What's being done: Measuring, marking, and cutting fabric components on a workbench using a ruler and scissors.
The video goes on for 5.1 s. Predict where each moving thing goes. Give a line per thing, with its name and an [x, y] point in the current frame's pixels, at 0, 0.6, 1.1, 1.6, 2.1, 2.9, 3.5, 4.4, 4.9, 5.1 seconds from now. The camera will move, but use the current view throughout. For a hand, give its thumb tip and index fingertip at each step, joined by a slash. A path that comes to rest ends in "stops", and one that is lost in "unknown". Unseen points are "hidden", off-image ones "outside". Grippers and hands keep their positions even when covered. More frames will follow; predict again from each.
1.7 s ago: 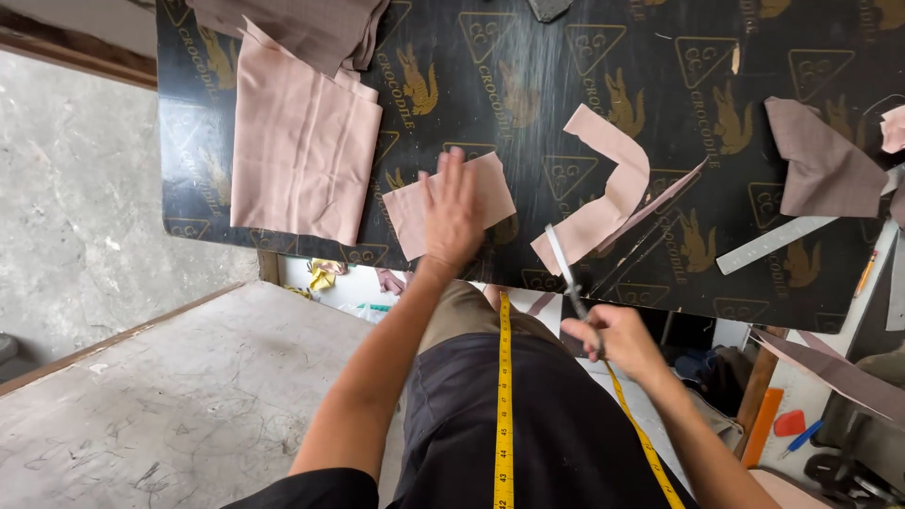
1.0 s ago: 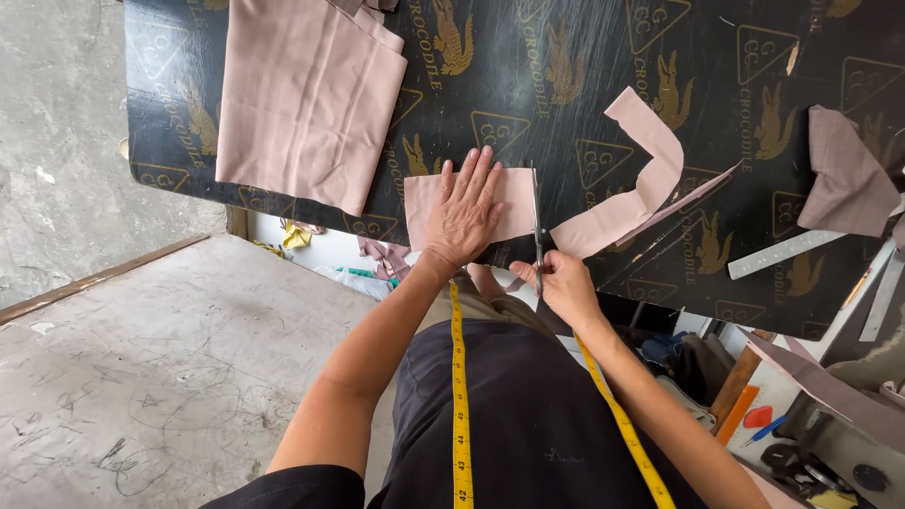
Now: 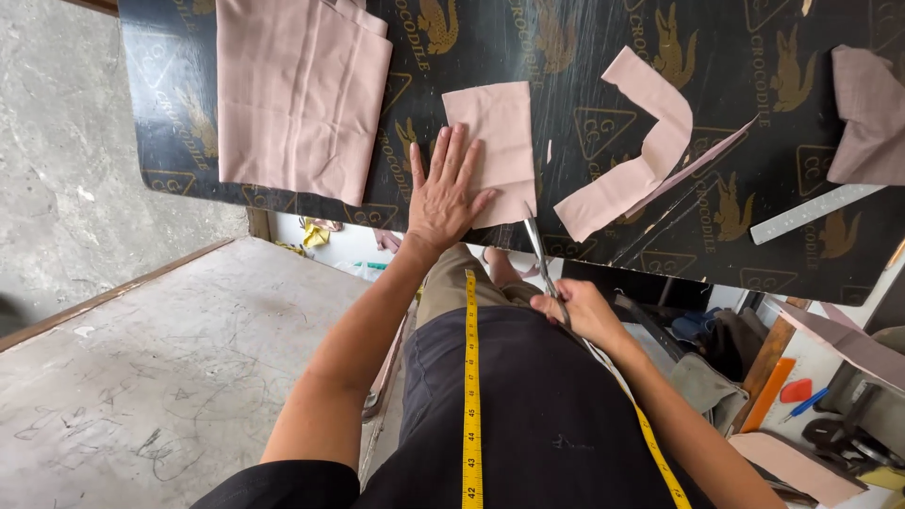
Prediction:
metal tailor's scissors: [543, 269] [547, 258] [544, 241] [537, 221] [538, 202] [546, 206] [556, 223] [679, 218] [749, 188] [749, 188]
small rectangular pink fabric piece: [492, 153] [492, 158] [493, 161] [494, 165] [500, 174] [490, 187] [474, 182] [473, 178] [473, 178] [464, 174]
large folded pink fabric panels: [300, 99] [300, 99] [300, 99] [300, 99] [300, 99] [300, 99] [300, 99] [300, 99] [320, 84] [335, 87]
left hand: [499, 192]/[480, 139] [500, 196]/[480, 141] [501, 201]/[483, 145] [502, 197]/[485, 148] [519, 193]/[507, 143] [502, 220]/[514, 170] [473, 211]/[511, 175] [433, 125]/[408, 95] [382, 103]/[382, 106] [263, 75]/[265, 78]
right hand: [530, 301]/[549, 313] [522, 289]/[543, 305] [519, 270]/[539, 291] [508, 250]/[531, 274] [504, 231]/[530, 259] [518, 236]/[545, 255] [540, 264]/[566, 279] [635, 225]/[634, 248] [643, 178]/[655, 155] [498, 157]/[532, 126]

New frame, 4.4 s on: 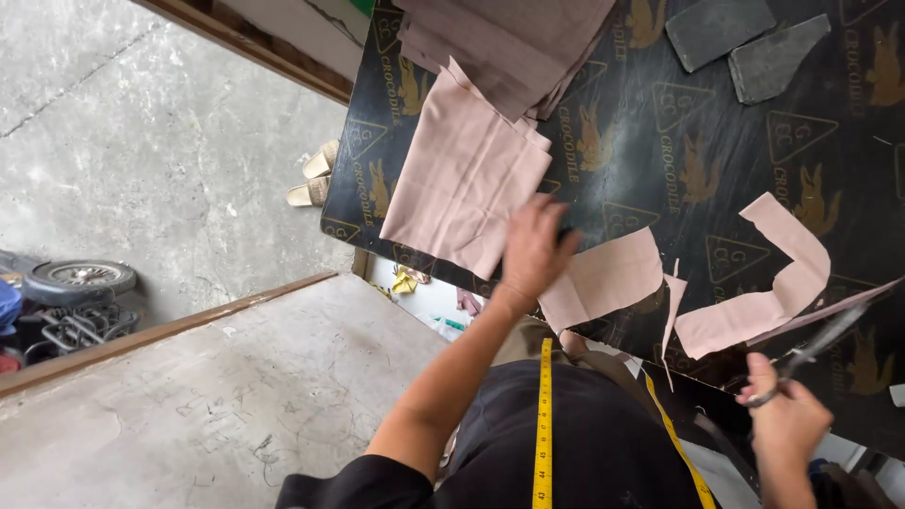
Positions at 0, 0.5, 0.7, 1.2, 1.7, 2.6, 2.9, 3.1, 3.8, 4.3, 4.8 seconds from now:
metal tailor's scissors: [800, 356] [882, 342] [882, 342] [882, 342] [882, 342] [882, 342] [882, 342] [882, 342] [882, 342] [882, 342] outside
small rectangular pink fabric piece: [602, 279] [602, 279] [588, 272] [539, 259] [461, 164] [476, 163] [537, 11] [530, 20] [546, 50] stops
large folded pink fabric panels: [464, 177] [487, 181] [495, 184] [440, 177] [424, 159] [415, 145] [456, 4] [482, 21] [542, 72] stops
curved pink fabric strip: [778, 300] [778, 300] [778, 300] [778, 300] [778, 300] [778, 300] [778, 300] [778, 300] [755, 306] [719, 303] [728, 271]
pointed pink fabric trimming: [673, 301] [673, 301] [673, 301] [673, 301] [673, 301] [673, 301] [673, 301] [673, 301] [670, 287] [713, 321] [725, 324]
left hand: [577, 231]/[563, 205] [537, 206]/[535, 208] [449, 170]/[448, 172] [315, 149]/[315, 150] [414, 165]/[399, 141] [299, 124]/[297, 124] outside outside [712, 336]/[740, 320] [729, 327]/[753, 307] [727, 346]/[748, 297]
right hand: [755, 354]/[749, 376] [768, 312]/[784, 293] [623, 264]/[662, 244] [538, 258]/[539, 237] [540, 159]/[548, 129] [531, 176]/[539, 172] [611, 49]/[629, 39] [613, 68]/[639, 43] [844, 378]/[886, 374] [819, 326]/outside [876, 331]/outside

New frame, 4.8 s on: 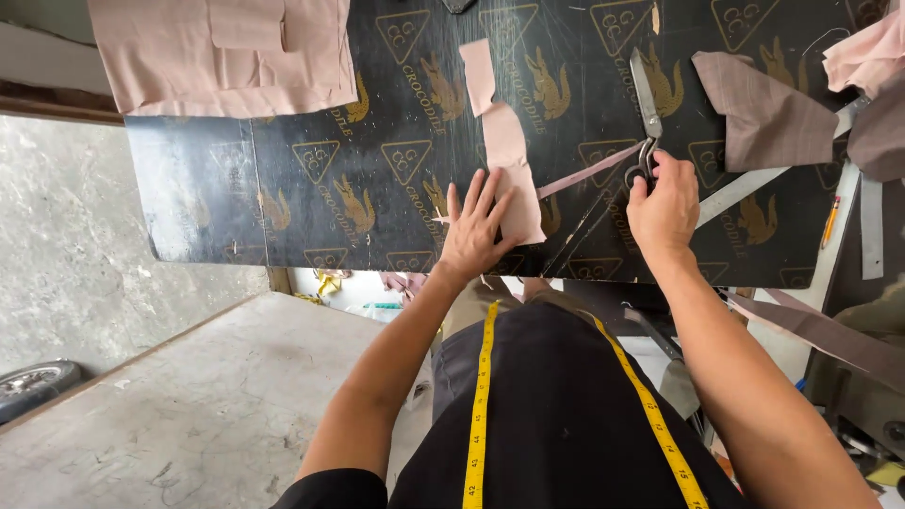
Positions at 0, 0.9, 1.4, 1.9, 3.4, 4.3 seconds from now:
metal tailor's scissors: [651, 130] [630, 253] [562, 286] [564, 286] [568, 277] [508, 200]
curved pink fabric strip: [511, 173] [493, 182] [496, 181] [502, 182] [467, 186] [470, 197]
pointed pink fabric trimming: [445, 221] [434, 251] stops
left hand: [523, 240]/[516, 190] [504, 204]/[500, 169] [500, 230]/[482, 211] [475, 132]/[467, 91] [448, 223]/[463, 206] [468, 210]/[474, 184]
right hand: [639, 183]/[655, 158] [603, 284]/[618, 303] [559, 326]/[582, 331] [555, 325]/[597, 333] [559, 312]/[584, 325] [495, 237]/[533, 239]

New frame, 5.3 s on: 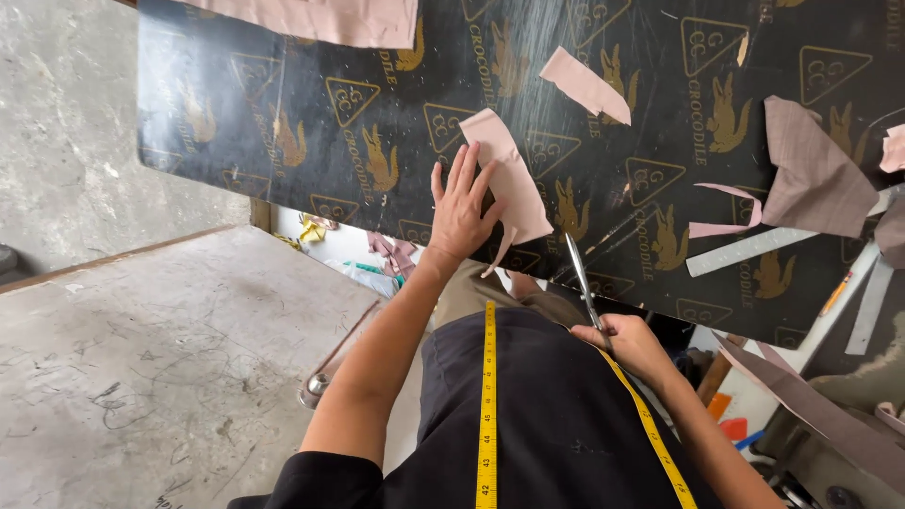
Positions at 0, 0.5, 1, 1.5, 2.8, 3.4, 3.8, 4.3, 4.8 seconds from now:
metal tailor's scissors: [587, 294] [563, 267] [565, 266] [553, 240] [520, 184] [532, 200] [493, 191] [482, 185] [576, 332]
curved pink fabric strip: [508, 177] [505, 174] [502, 174] [502, 174] [495, 173] [493, 170] [361, 24] outside outside
left hand: [505, 203]/[497, 162] [530, 237]/[500, 158] [527, 237]/[499, 158] [526, 237]/[497, 158] [520, 238]/[492, 158] [475, 141]/[462, 135] [347, 25]/outside outside [567, 122]/[588, 65]
right hand: [573, 331]/[597, 349] [543, 303]/[570, 312] [545, 301]/[573, 315] [529, 275]/[561, 287] [495, 221]/[521, 236] [510, 237]/[525, 268] [463, 212]/[463, 250] [451, 201]/[452, 224] [546, 326]/[528, 343]

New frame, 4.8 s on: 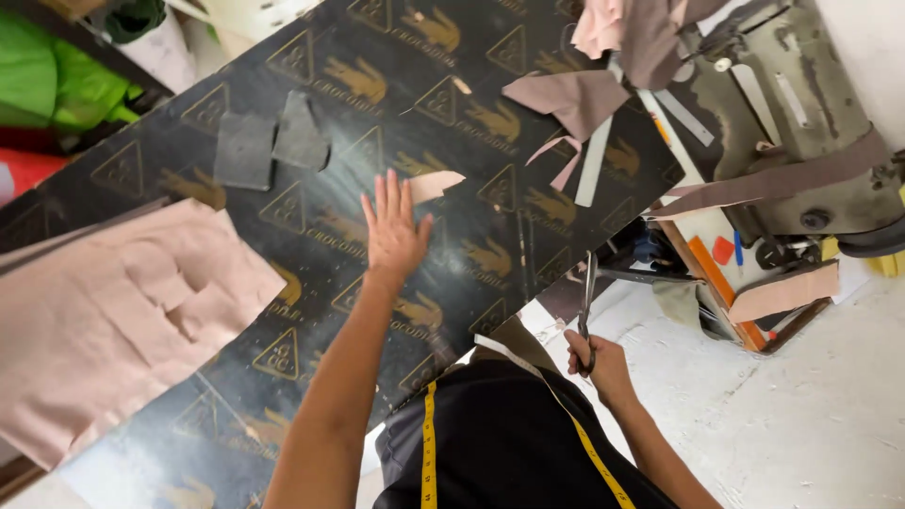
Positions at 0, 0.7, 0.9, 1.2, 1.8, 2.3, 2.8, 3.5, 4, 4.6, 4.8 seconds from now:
metal tailor's scissors: [585, 314] [653, 144] [647, 143] [639, 148] [644, 147] [644, 147] [644, 147] [644, 147] [644, 147] [646, 145] [660, 164]
short pink fabric offcut: [428, 187] [527, 60] [558, 20] outside hidden hidden hidden hidden hidden hidden hidden
long tapered pink fabric panel: [600, 28] [600, 28] outside outside [522, 116] [379, 273] [377, 318] [385, 310] [405, 241] [407, 232] [409, 231]
left hand: [432, 218]/[406, 180] [604, 83]/[597, 74] [624, 4]/outside outside [453, 184]/[435, 168] [257, 432]/[224, 422] [410, 351]/[403, 352] [401, 331]/[376, 317] [384, 238]/[362, 208] [478, 276]/[473, 283] [476, 278]/[462, 290]
right hand: [567, 332]/[571, 355] [644, 181]/[652, 190] [642, 179]/[649, 171] [644, 180]/[643, 176] [627, 181]/[630, 159] [478, 262]/[465, 243] [509, 304]/[498, 288] [527, 304]/[523, 289] [545, 284]/[542, 277] [650, 182]/[652, 167] [668, 184]/[662, 185]

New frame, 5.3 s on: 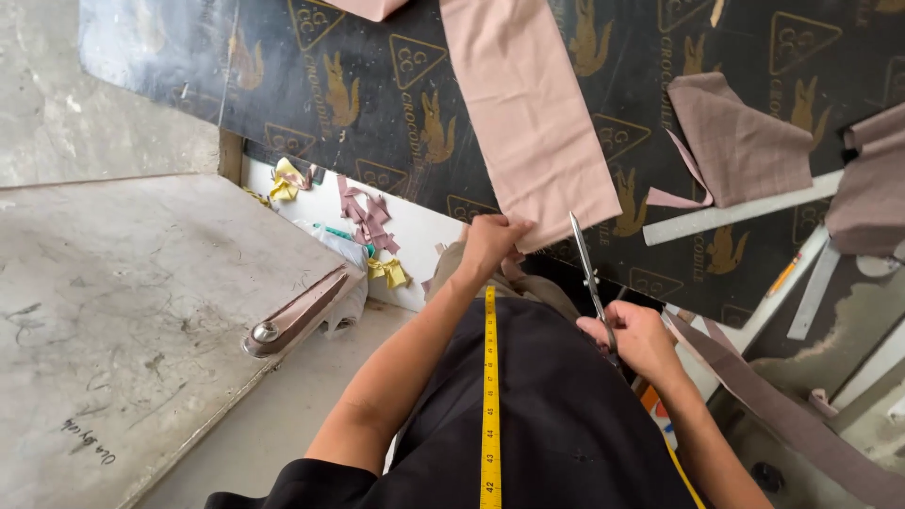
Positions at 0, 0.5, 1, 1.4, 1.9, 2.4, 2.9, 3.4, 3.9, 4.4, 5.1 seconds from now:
metal tailor's scissors: [591, 283] [598, 292] [577, 287] [572, 278] [564, 258] [559, 243] [549, 215] [537, 189] [532, 168] [526, 155] [538, 137]
long tapered pink fabric panel: [523, 99] [527, 116] [536, 132] [536, 134] [535, 127] [532, 121] [530, 110] [528, 104] [526, 97] [524, 92] [517, 75]
left hand: [538, 227]/[520, 229] [505, 179]/[494, 142] [545, 241]/[520, 160] [544, 244]/[521, 160] [543, 242]/[519, 157] [542, 242]/[519, 158] [541, 241]/[519, 156] [536, 240]/[517, 158] [538, 240]/[517, 156] [518, 148]/[479, 75] [504, 156]/[493, 53]
right hand: [579, 324]/[601, 339] [588, 328]/[609, 343] [570, 323]/[587, 332] [557, 317]/[576, 322] [546, 294]/[570, 305] [540, 278]/[562, 292] [527, 250]/[556, 264] [518, 223]/[542, 242] [513, 211]/[535, 222] [508, 193]/[530, 206] [536, 184]/[549, 185]

